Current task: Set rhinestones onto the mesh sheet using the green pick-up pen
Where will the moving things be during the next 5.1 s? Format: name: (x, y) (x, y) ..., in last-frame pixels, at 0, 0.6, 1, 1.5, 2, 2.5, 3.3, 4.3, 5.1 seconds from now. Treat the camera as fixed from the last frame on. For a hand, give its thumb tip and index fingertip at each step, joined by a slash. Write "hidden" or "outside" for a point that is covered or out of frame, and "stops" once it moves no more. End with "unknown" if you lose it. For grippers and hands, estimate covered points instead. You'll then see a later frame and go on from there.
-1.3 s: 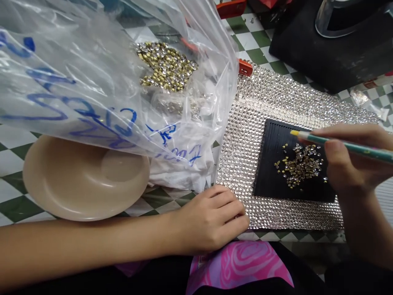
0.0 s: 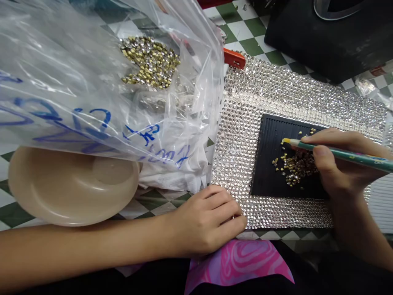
green pick-up pen with yellow tip: (343, 154) (340, 153) (342, 156) (338, 159) (345, 153) (319, 64) (303, 75) (302, 83) (358, 164)
right hand: (311, 148)/(307, 142) (308, 147)/(308, 137) (313, 149)/(310, 143) (306, 151)/(306, 142) (318, 147)/(320, 134) (275, 75)/(262, 68) (259, 85)/(248, 77) (256, 94)/(246, 85) (324, 161)/(323, 148)

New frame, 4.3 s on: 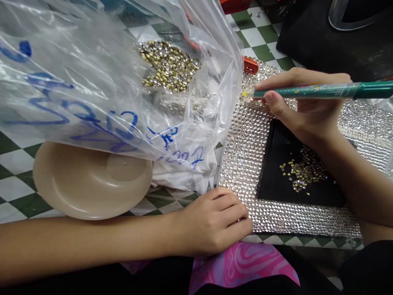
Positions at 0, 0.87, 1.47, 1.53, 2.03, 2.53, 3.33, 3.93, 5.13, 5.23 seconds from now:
green pick-up pen with yellow tip: (316, 92) (368, 174) (351, 185) (353, 186) (355, 182) (358, 175) (364, 163) (374, 160) (345, 84) (363, 103)
right hand: (269, 100)/(259, 91) (332, 169)/(333, 155) (317, 174)/(319, 161) (318, 173)/(320, 161) (318, 171)/(320, 158) unknown

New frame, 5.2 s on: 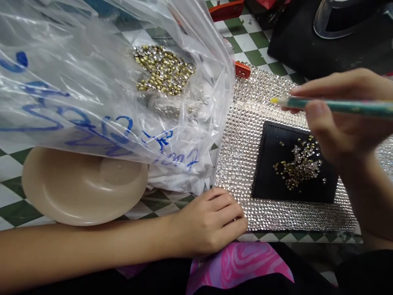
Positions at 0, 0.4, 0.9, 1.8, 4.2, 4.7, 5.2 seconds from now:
green pick-up pen with yellow tip: (344, 107) (335, 196) (333, 194) (330, 196) (361, 135) (323, 97) (353, 91)
right hand: (300, 112)/(291, 99) (302, 181)/(303, 169) (300, 181)/(300, 170) (294, 181)/(295, 169) (334, 127)/(319, 120) (275, 100)/(266, 98) (306, 92)/(294, 86)

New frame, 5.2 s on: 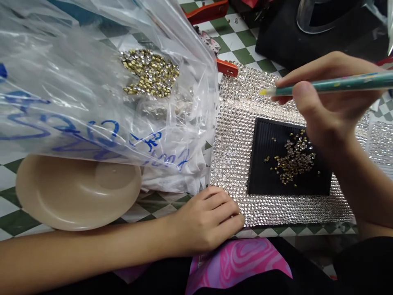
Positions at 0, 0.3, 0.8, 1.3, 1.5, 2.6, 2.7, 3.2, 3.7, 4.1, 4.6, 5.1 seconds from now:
green pick-up pen with yellow tip: (333, 84) (366, 150) (354, 172) (349, 107) (324, 93) (350, 162) (349, 162) (351, 154) (348, 153) (337, 107) (311, 103) (353, 140)
right hand: (290, 87)/(278, 82) (332, 138)/(330, 127) (314, 158)/(310, 153) (302, 100)/(291, 99) (269, 93)/(261, 96) (316, 151)/(310, 143) (312, 152)/(306, 144) (319, 144)/(310, 140) (317, 143)/(309, 139) (290, 108)/(280, 99) (267, 107)/(258, 98) (316, 131)/(309, 124)

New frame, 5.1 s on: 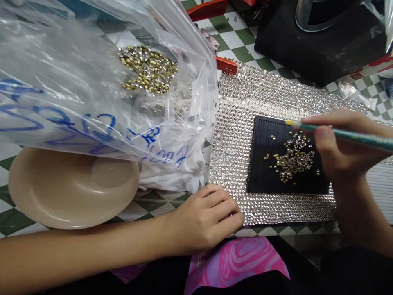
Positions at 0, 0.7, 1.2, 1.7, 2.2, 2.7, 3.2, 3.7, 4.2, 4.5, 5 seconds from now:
green pick-up pen with yellow tip: (351, 136) (348, 158) (325, 101) (322, 96) (349, 156) (347, 158) (356, 147) (321, 101) (316, 104) (338, 109) (346, 163)
right hand: (314, 128)/(307, 121) (319, 148)/(312, 140) (276, 104)/(269, 98) (276, 102)/(267, 99) (321, 145)/(311, 140) (317, 150)/(310, 140) (333, 137)/(323, 134) (275, 105)/(268, 94) (270, 108)/(265, 98) (295, 110)/(289, 100) (310, 152)/(308, 141)

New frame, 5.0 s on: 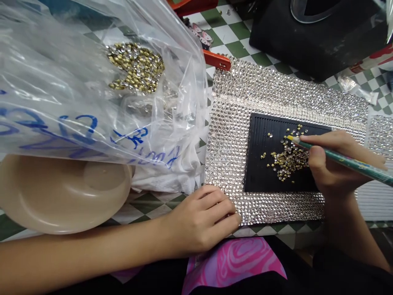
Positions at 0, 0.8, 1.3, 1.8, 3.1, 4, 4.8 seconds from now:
green pick-up pen with yellow tip: (345, 161) (348, 152) (343, 149) (336, 96) (325, 102) (319, 100) (320, 99)
right hand: (308, 150)/(306, 138) (316, 143)/(311, 134) (309, 142)/(305, 131) (287, 100)/(280, 94) (276, 103)/(269, 99) (274, 101)/(268, 94) (272, 102)/(266, 95)

